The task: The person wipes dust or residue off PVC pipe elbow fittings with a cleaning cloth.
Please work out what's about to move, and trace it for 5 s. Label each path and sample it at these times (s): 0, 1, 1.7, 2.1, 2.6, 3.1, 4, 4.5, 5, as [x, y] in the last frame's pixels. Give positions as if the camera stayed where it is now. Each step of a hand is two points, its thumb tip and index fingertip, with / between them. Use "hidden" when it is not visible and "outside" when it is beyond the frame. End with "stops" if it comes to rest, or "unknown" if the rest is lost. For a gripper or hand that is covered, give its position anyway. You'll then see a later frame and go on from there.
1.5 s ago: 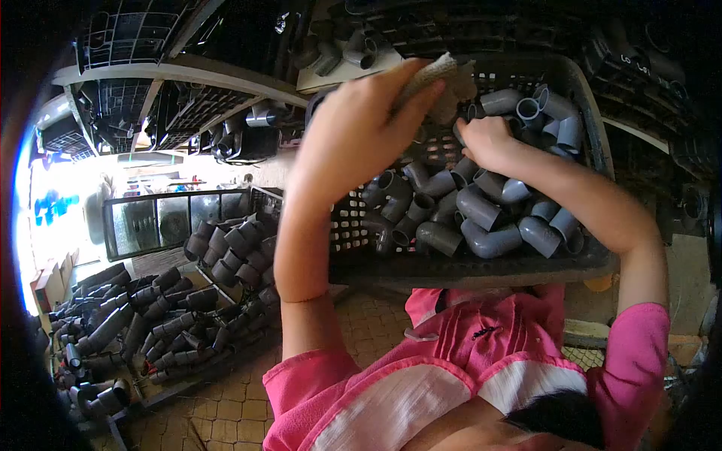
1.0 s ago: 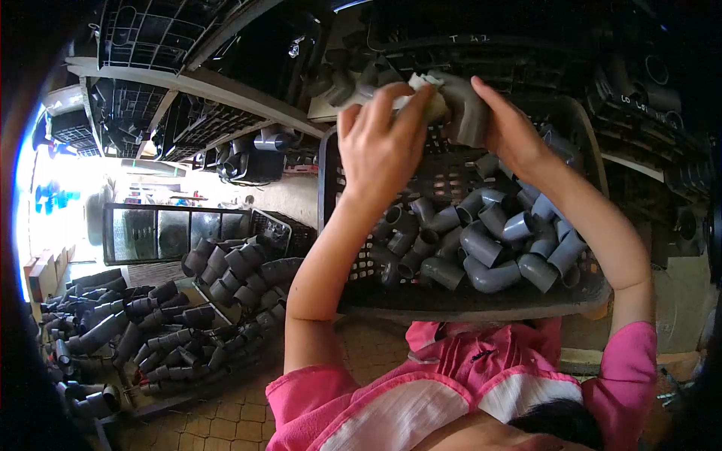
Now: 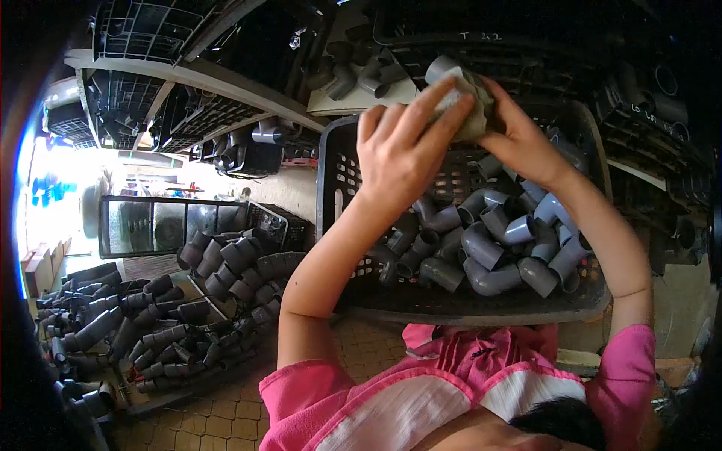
pale grey-green cleaning cloth: [465, 104] [433, 87] [461, 115] [440, 115] [441, 117] [431, 124] [441, 87] [434, 85] [434, 114]
grey PVC elbow fitting: [453, 77] [476, 102] [462, 80] [471, 93] [459, 88] [462, 102] [473, 107] [471, 119] [460, 81]
left hand: [438, 124]/[460, 95] [418, 118]/[441, 86] [434, 141]/[454, 93] [434, 133]/[440, 81] [436, 132]/[430, 88] [440, 115]/[424, 86] [429, 133]/[446, 81] [426, 130]/[444, 76] [414, 127]/[430, 84]
right hand: [464, 130]/[463, 77] [473, 128]/[460, 72] [494, 110]/[471, 83] [487, 115]/[453, 104] [460, 119]/[463, 83] [466, 136]/[461, 85] [473, 126]/[467, 88] [469, 131]/[461, 92] [465, 115]/[477, 67]

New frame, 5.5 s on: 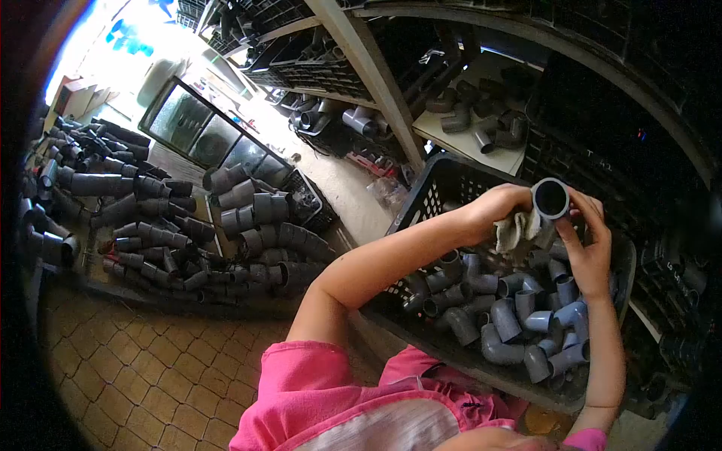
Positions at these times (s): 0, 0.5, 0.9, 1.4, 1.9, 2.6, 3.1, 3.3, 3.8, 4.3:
pale grey-green cleaning cloth: [519, 230] [525, 222] [556, 186] [563, 199] [566, 186] [577, 204] [563, 199] [545, 190] [543, 225] [545, 170]
grey PVC elbow fitting: [551, 205] [561, 204] [574, 205] [579, 215] [573, 222] [588, 209] [591, 200] [577, 212] [557, 238] [561, 216]
left hand: [529, 200]/[538, 212] [530, 198]/[534, 206] [534, 208]/[573, 204] [536, 219]/[580, 217] [528, 211]/[572, 185] [536, 219]/[581, 197] [531, 206]/[565, 174] [534, 184]/[543, 149] [554, 201]/[569, 200] [533, 177]/[541, 147]
right hand: [554, 221]/[563, 188] [564, 206]/[554, 201] [581, 207]/[562, 206] [590, 215]/[571, 221] [586, 210]/[572, 223] [601, 210]/[582, 215] [604, 204]/[585, 194] [594, 218]/[571, 198] [578, 249]/[576, 194] [576, 221]/[562, 206]

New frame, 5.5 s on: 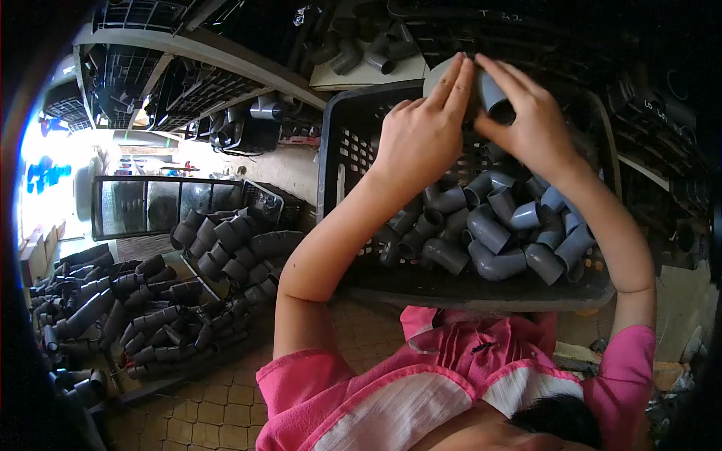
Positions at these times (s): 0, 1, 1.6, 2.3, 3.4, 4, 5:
pale grey-green cleaning cloth: [440, 79] [449, 102] [438, 94] [413, 83] [456, 88] [457, 88] [431, 87]
grey PVC elbow fitting: [492, 97] [491, 100] [474, 93] [464, 75] [493, 108] [496, 100] [467, 88]
left hand: [448, 118]/[464, 65] [436, 70]/[457, 88] [428, 60]/[455, 86] [415, 64]/[443, 68] [471, 112]/[445, 60] [465, 110]/[448, 60] [411, 58]/[446, 63]
right hand: [484, 111]/[479, 55] [487, 122]/[474, 60] [489, 116]/[465, 56] [490, 101]/[485, 47] [485, 121]/[488, 88] [480, 111]/[481, 89] [484, 111]/[470, 56]

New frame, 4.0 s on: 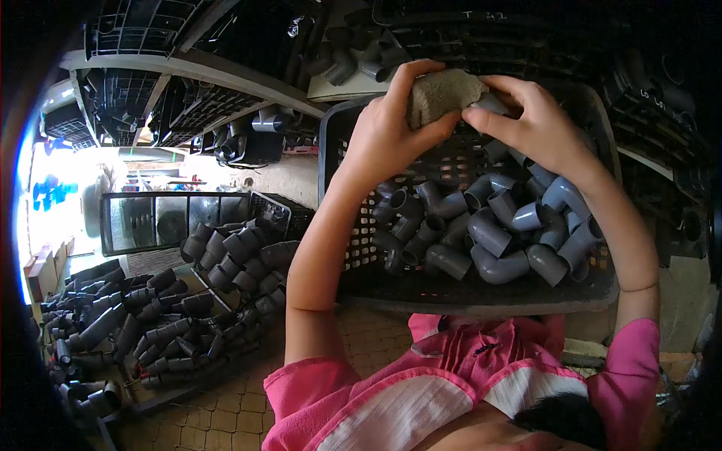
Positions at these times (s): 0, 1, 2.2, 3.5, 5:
pale grey-green cleaning cloth: [444, 95] [418, 96] [458, 113] [436, 135] [407, 106]
grey PVC elbow fitting: [485, 104] [454, 94] [486, 103] [465, 82] [457, 84]
left hand: [454, 117]/[434, 67] [394, 69]/[433, 69] [444, 89]/[452, 90] [450, 101]/[451, 105] [447, 123]/[411, 86]
right hand: [469, 117]/[471, 93] [474, 116]/[454, 61] [485, 110]/[452, 63] [485, 99]/[465, 48] [478, 78]/[457, 63]

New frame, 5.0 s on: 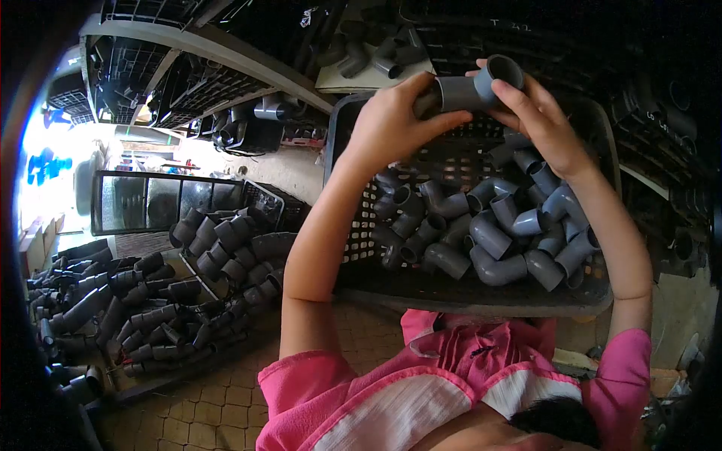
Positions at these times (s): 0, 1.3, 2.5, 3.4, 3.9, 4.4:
pale grey-green cleaning cloth: [426, 104] hidden [504, 78] [491, 76] [510, 77] [532, 127]
grey PVC elbow fitting: [478, 88] [356, 40] hidden hidden hidden hidden
grey PVC elbow fitting: hidden hidden hidden [455, 70] [468, 67] [499, 88]
left hand: [465, 124]/[431, 84] [364, 49]/[337, 46] [431, 183]/[430, 150] [457, 83]/[429, 66] [485, 84]/[437, 62] [490, 110]/[457, 70]
right hand: [502, 85]/[480, 67] [474, 127]/[467, 110] [518, 77]/[517, 57] [508, 85]/[497, 46] [489, 100]/[506, 44] [514, 135]/[490, 111]

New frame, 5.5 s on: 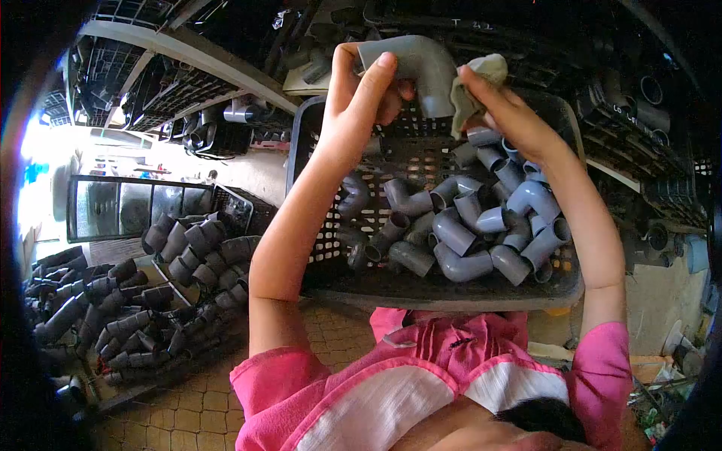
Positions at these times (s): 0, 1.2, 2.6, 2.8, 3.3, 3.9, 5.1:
pale grey-green cleaning cloth: [476, 88] [466, 106] [489, 75] [466, 88] [470, 95] [459, 113] [470, 48]
grey PVC elbow fitting: [417, 65] [407, 90] [443, 121] [431, 112] [418, 96] [435, 80] [467, 78]
left hand: [385, 54]/[379, 53] [369, 58]/[419, 75] [414, 73]/[434, 90] [414, 71]/[427, 79] [401, 64]/[416, 81] [430, 95]/[423, 83] [451, 118]/[434, 90]
right hand: [460, 76]/[447, 89] [462, 71]/[493, 75] [540, 45]/[497, 40] [485, 53]/[465, 47] [486, 67]/[469, 65] [453, 80]/[456, 59] [462, 104]/[473, 49]

